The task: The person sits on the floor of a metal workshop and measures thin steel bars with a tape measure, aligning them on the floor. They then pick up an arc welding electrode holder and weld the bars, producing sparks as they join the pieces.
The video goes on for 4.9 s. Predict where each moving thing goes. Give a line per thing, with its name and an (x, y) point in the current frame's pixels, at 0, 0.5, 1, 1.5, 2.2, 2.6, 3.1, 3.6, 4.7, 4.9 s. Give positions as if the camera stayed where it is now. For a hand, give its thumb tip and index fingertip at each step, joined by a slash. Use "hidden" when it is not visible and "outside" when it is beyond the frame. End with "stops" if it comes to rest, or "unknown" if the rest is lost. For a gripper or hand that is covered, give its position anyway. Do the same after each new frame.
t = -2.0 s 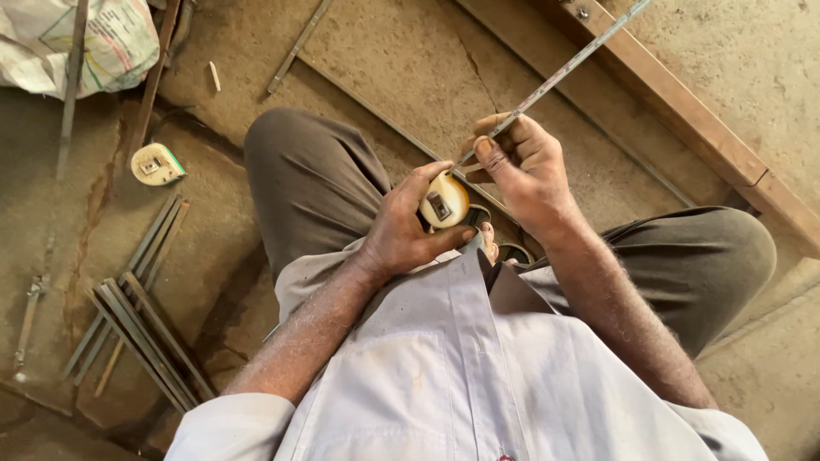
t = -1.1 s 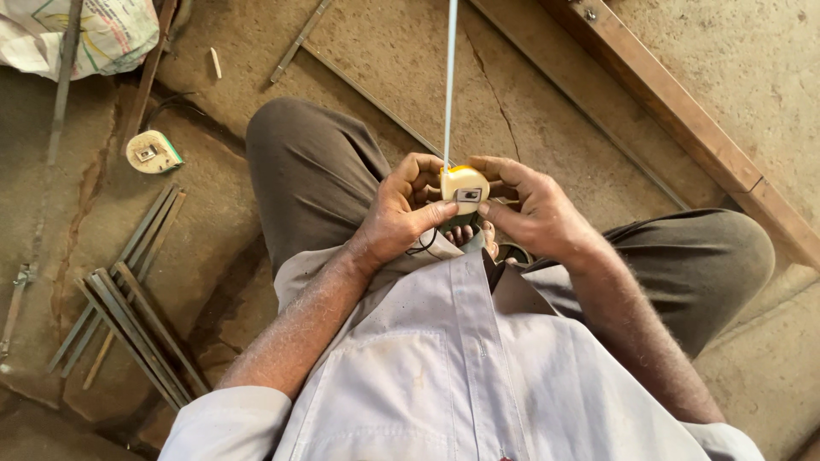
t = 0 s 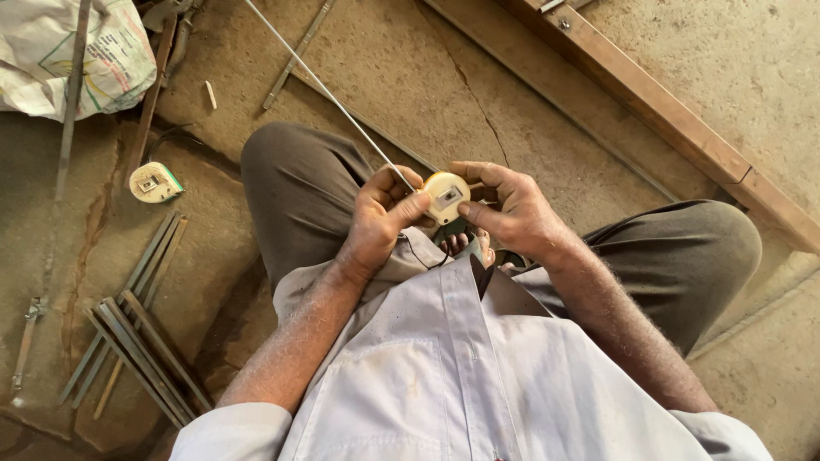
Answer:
yellow and white tape measure: (445, 197) (438, 206) (284, 174) (253, 160) (263, 131) (312, 105) (361, 120) (364, 151) (369, 159) (360, 159)
long thin steel bar: (553, 102) (553, 102) (553, 102) (553, 102) (553, 102) (553, 102) (553, 102) (553, 102) (475, 56) (481, 57)
left hand: (424, 195)/(421, 184) (411, 183)/(428, 172) (269, 109)/(286, 114) (267, 113)/(267, 123) (277, 85)/(279, 94) (304, 60)/(308, 75) (369, 63)/(367, 75) (371, 112)/(363, 120) (367, 80)/(369, 82) (353, 76)/(353, 82)
right hand: (462, 208)/(452, 168) (430, 229)/(437, 177) (454, 165)/(455, 137) (468, 156)/(462, 111) (464, 146)/(461, 113) (454, 152)/(462, 137) (447, 158)/(454, 141) (432, 29)/(425, 29) (445, 51)/(448, 35) (477, 57)/(478, 26)

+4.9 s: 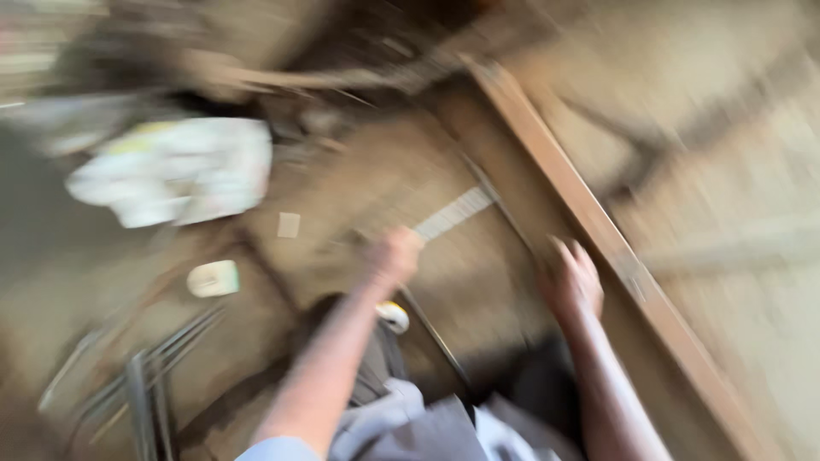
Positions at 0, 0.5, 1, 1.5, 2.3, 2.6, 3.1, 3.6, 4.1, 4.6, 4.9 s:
yellow and white tape measure: (392, 316) (391, 305) (388, 292) (386, 279) (362, 262) (363, 262) (458, 191) (393, 272) (422, 271) (403, 268) (402, 271)
long thin steel bar: (545, 266) (591, 336) (587, 334) (585, 335) (582, 331) stops
left hand: (417, 239)/(415, 242) (431, 216)/(425, 215) (440, 207)/(435, 206) (444, 195)/(438, 195) (445, 196)/(439, 198) (445, 198)/(439, 200) (443, 200)/(437, 204) (425, 220)/(422, 223) (450, 201)/(445, 209) (442, 198)/(437, 199) (443, 199)/(437, 200)
right hand: (540, 266)/(552, 239) (533, 263)/(550, 244) (530, 265)/(546, 251) (526, 270)/(543, 255) (527, 269)/(543, 255) (527, 269)/(541, 256) (529, 269)/(539, 263) stops

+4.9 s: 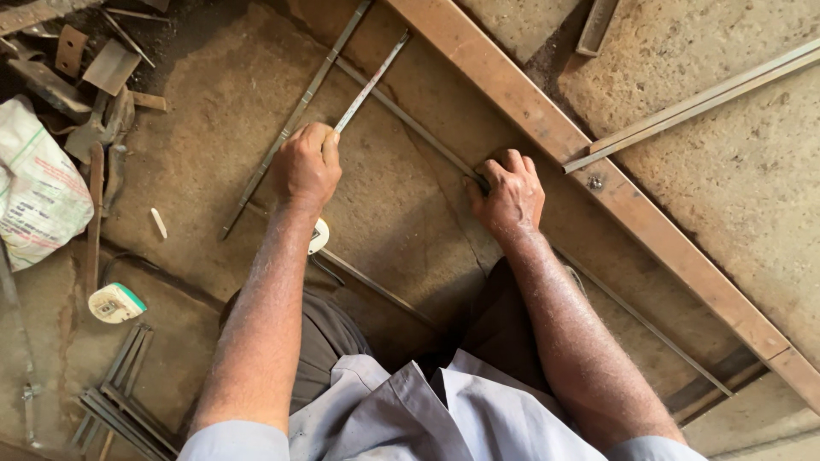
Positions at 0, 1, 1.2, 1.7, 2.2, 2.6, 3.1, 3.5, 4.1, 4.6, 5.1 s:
yellow and white tape measure: (318, 236) (321, 234) (324, 234) (324, 234) (324, 234) (324, 235) (325, 234) (324, 234) (324, 235) (323, 235) (337, 261)
long thin steel bar: (541, 234) (541, 238) (542, 237) (542, 236) (540, 235) (540, 235) (540, 236) (539, 236) (538, 232) (538, 233) (562, 267)
right hand: (469, 184)/(482, 172) (469, 181)/(481, 172) (470, 179)/(481, 171) (471, 180)/(480, 170) (469, 180)/(480, 171) (470, 179)/(479, 171) (470, 179)/(481, 172) (471, 180)/(479, 172) (470, 180)/(479, 171) (471, 181)/(481, 172) (450, 248)/(463, 237)

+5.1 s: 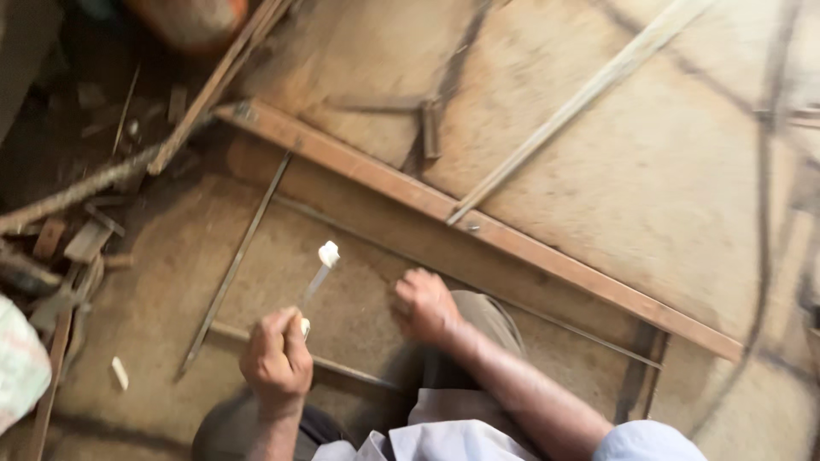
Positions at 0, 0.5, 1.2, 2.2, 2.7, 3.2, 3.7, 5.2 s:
yellow and white tape measure: (304, 328) (402, 411) outside (623, 411) outside outside outside outside
long thin steel bar: (468, 284) (468, 284) (468, 284) (468, 284) (468, 284) (468, 284) (468, 284) (517, 305)
left hand: (297, 315)/(293, 311) (368, 375)/(370, 367) (520, 402)/(513, 415) (355, 301)/(356, 306) (333, 324)/(322, 326) (341, 305)/(328, 306) (412, 357)/(398, 354) (552, 327)/(558, 318)
right hand: (394, 313)/(401, 300) (408, 422)/(396, 371) (524, 458)/(509, 413) (600, 409)/(604, 391) outside/(662, 443) outside outside outside

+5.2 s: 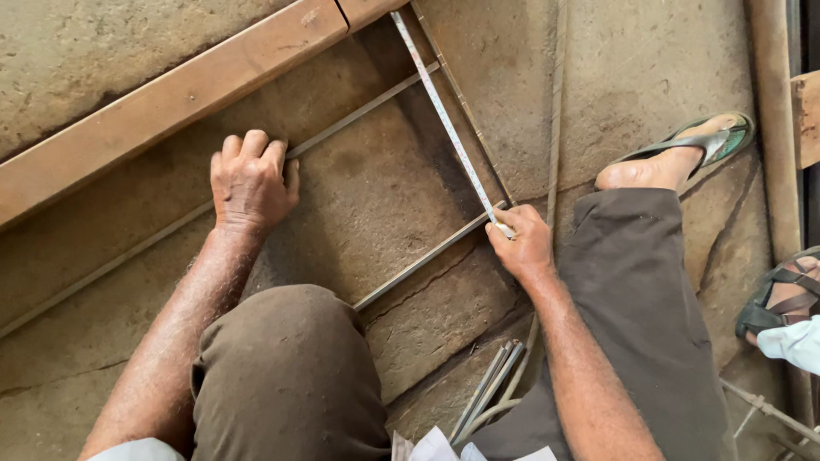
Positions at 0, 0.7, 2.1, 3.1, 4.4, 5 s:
yellow and white tape measure: (505, 229) (503, 225) (493, 225) stops
long thin steel bar: (199, 213) (204, 209) (211, 200) (202, 206) (216, 196) (216, 196)
left hand: (292, 164)/(282, 150) (292, 164)/(287, 154) (476, 139)/(474, 132) (335, 128)/(334, 124) (484, 161)/(478, 155) (479, 164)/(475, 158)

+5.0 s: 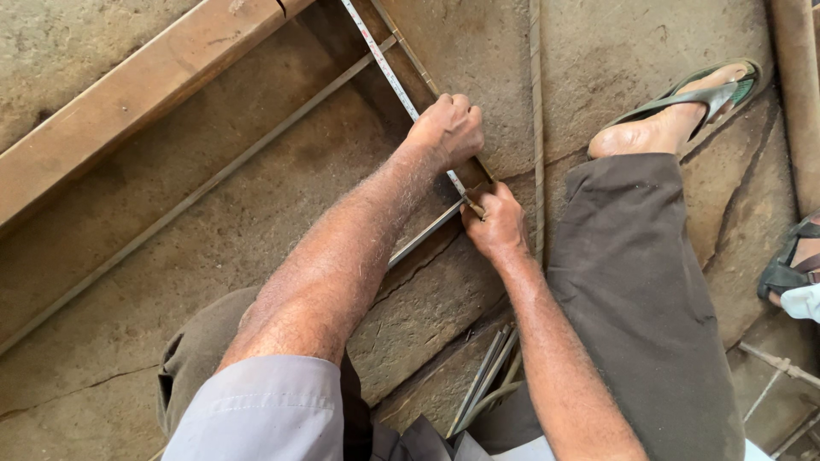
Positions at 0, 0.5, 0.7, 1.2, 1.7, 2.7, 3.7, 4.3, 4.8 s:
yellow and white tape measure: (474, 207) (476, 206) (476, 205) (475, 206) (476, 207) (483, 205) stops
long thin steel bar: (186, 205) (186, 205) (186, 205) (186, 205) (186, 205) (171, 215) stops
left hand: (461, 142)/(456, 135) (461, 141)/(456, 134) (459, 142)/(455, 135) (459, 141)/(454, 136) (442, 127)/(444, 120) (300, 123)/(295, 119) stops

